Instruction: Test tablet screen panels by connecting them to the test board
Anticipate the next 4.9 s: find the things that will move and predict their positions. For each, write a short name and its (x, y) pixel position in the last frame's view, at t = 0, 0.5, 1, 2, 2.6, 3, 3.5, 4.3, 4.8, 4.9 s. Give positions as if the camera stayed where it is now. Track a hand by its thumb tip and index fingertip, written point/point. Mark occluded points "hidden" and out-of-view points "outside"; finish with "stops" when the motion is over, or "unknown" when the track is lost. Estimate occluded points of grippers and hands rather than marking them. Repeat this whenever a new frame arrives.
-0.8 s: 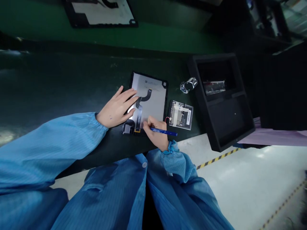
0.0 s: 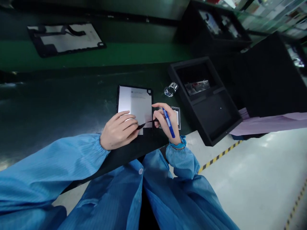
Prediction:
tablet screen panel with flex cable: (135, 110) (138, 114) (138, 114) (140, 113) (138, 113) (137, 113) (137, 113) (139, 113) (142, 118) (142, 118)
blue pen: (169, 123) (174, 133) (172, 141) (174, 121) (170, 122) (170, 123) (168, 122) (168, 120) (195, 119) (196, 123)
left hand: (138, 127)/(139, 128) (151, 122)/(151, 121) (147, 124)/(146, 122) (159, 116)/(159, 115) (158, 115)/(158, 115) (158, 115)/(158, 116) (159, 116)/(158, 117) (158, 115)/(162, 111) (154, 103)/(156, 88) (145, 83)/(145, 68)
right hand: (153, 109)/(153, 107) (157, 124)/(159, 117) (154, 129)/(156, 126) (167, 110)/(168, 109) (166, 110)/(164, 108) (166, 112)/(164, 108) (163, 114)/(163, 108) (161, 115)/(162, 107) (192, 104)/(186, 101) (194, 106)/(188, 103)

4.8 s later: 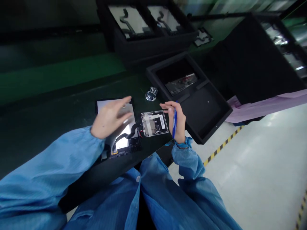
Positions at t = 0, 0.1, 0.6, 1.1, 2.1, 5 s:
blue pen: (175, 122) (176, 126) (208, 139) (208, 150) (177, 49) (238, 167)
black foam tray with two panels: (146, 29) (146, 29) (146, 26) (144, 27) (76, 41) outside
left hand: (131, 113)/(131, 97) (117, 95)/(115, 80) (114, 33)/(117, 54) (106, 17)/(111, 43) (5, 58)/(17, 65) (106, 133)/(101, 113)
right hand: (169, 107)/(164, 105) (171, 109)/(166, 107) (195, 122)/(188, 117) (198, 128)/(187, 127) (165, 44)/(166, 50) (194, 131)/(184, 129)

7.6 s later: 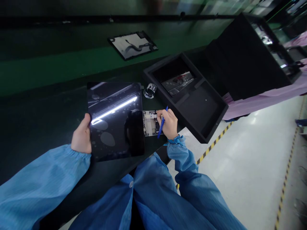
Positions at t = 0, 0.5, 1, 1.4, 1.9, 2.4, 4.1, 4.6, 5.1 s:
tablet screen panel with flex cable: (116, 121) (117, 119) (119, 119) (123, 119) (126, 122) (132, 136) (129, 129) (120, 120) (120, 121)
blue pen: (163, 123) (149, 132) (145, 133) (160, 110) (159, 132) (160, 115) (152, 93) (164, 103) (133, 136)
clear protective film: (116, 121) (117, 119) (119, 119) (123, 119) (123, 117) (129, 133) (82, 99) (117, 119) (119, 121)
left hand: (93, 116)/(88, 111) (92, 111)/(105, 112) (93, 113)/(106, 110) (94, 114)/(109, 113) (98, 114)/(113, 116) (111, 122)/(125, 127) unknown
right hand: (160, 114)/(158, 118) (137, 128)/(150, 100) (131, 131)/(150, 102) (150, 97)/(150, 92) (140, 124)/(144, 126) (133, 104)/(144, 113) (138, 81)/(135, 82) (150, 87)/(152, 84) (124, 130)/(117, 130)

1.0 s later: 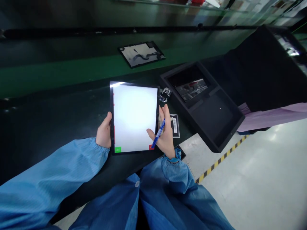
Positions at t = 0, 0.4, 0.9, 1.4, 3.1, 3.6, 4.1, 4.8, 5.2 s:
tablet screen panel with flex cable: (135, 118) (138, 119) (140, 122) (144, 136) (139, 131) (134, 121) (134, 121) (127, 115) (128, 115)
blue pen: (158, 134) (175, 113) (174, 134) (180, 117) (167, 97) (181, 107) (146, 136) (175, 129) (174, 129)
small test circuit board: (170, 126) (170, 126) (170, 126) (170, 126) (170, 126) (170, 126) (170, 126) (164, 130) (164, 130)
clear protective film: (135, 118) (138, 119) (141, 116) (149, 131) (106, 97) (135, 117) (134, 120) (127, 115) (127, 116)
left hand: (113, 110)/(123, 109) (115, 111)/(125, 112) (117, 112)/(129, 115) (129, 120)/(139, 127) unknown
right hand: (145, 130)/(165, 105) (167, 101)/(166, 96) (157, 124)/(159, 127) (156, 105)/(164, 114) (157, 85)/(153, 86) (170, 91)/(172, 88) (139, 129)/(132, 128) (168, 121)/(165, 120) (167, 120)/(165, 119)

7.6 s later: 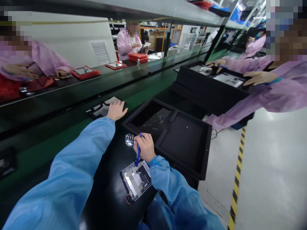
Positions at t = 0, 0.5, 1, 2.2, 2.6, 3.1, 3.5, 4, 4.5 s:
tablet screen panel with flex cable: (104, 108) (103, 116) hidden hidden hidden hidden hidden hidden hidden
tablet screen panel with flex cable: (153, 119) (155, 112) (95, 99) (96, 180) (98, 178) (97, 178) (91, 183) (82, 193) (95, 181)
blue pen: (139, 150) (151, 146) (153, 145) (118, 205) (114, 208) (109, 168) (99, 165) (116, 183) (138, 169)
small test circuit board: (137, 180) (137, 180) (137, 180) (137, 180) (137, 180) (137, 180) (137, 180) (137, 180) (132, 174)
left hand: (127, 109)/(124, 103) (157, 121)/(161, 111) (84, 119)/(78, 110) (84, 184)/(89, 174) (85, 184)/(94, 174) (87, 185)/(96, 175) (74, 183)/(80, 172) (100, 190)/(105, 181) (119, 177)/(122, 175)
right hand: (135, 141)/(132, 141) (153, 135)/(148, 133) (151, 135)/(149, 134) (91, 203)/(103, 205) (95, 205)/(103, 212) (93, 161)/(95, 163) (80, 173)/(92, 163) (92, 190)/(111, 174) (126, 162)/(128, 162)

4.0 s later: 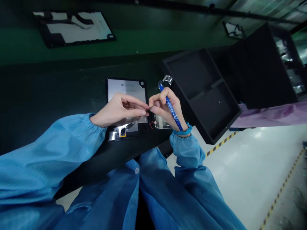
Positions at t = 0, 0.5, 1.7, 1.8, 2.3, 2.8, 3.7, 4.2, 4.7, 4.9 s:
tablet screen panel with flex cable: (127, 109) (128, 107) (127, 107) (126, 106) (127, 107) (131, 111) (161, 99) (134, 111) (122, 113) hidden
blue pen: (174, 114) (172, 116) (171, 116) (171, 116) (167, 115) (160, 122) (195, 105) (169, 114) (175, 117) (175, 117)
small test circuit board: (164, 119) (165, 117) (168, 117) (169, 117) (170, 117) (179, 119) (179, 119) (179, 119) (165, 117) (165, 117)
left hand: (150, 113)/(150, 108) (151, 115)/(151, 114) (150, 116)/(150, 115) (150, 116)/(151, 115) (151, 116)/(151, 115) (121, 107)/(109, 87) (143, 73)/(152, 74) (114, 93)/(123, 98) (100, 103)/(98, 100) unknown
right hand: (150, 108)/(164, 104) (164, 105)/(163, 106) (163, 105)/(162, 107) (163, 105)/(162, 107) (156, 114)/(158, 108) (149, 136)/(152, 101) (186, 100)/(181, 75) (157, 105)/(154, 90) (171, 109)/(169, 113) (170, 109)/(169, 114)

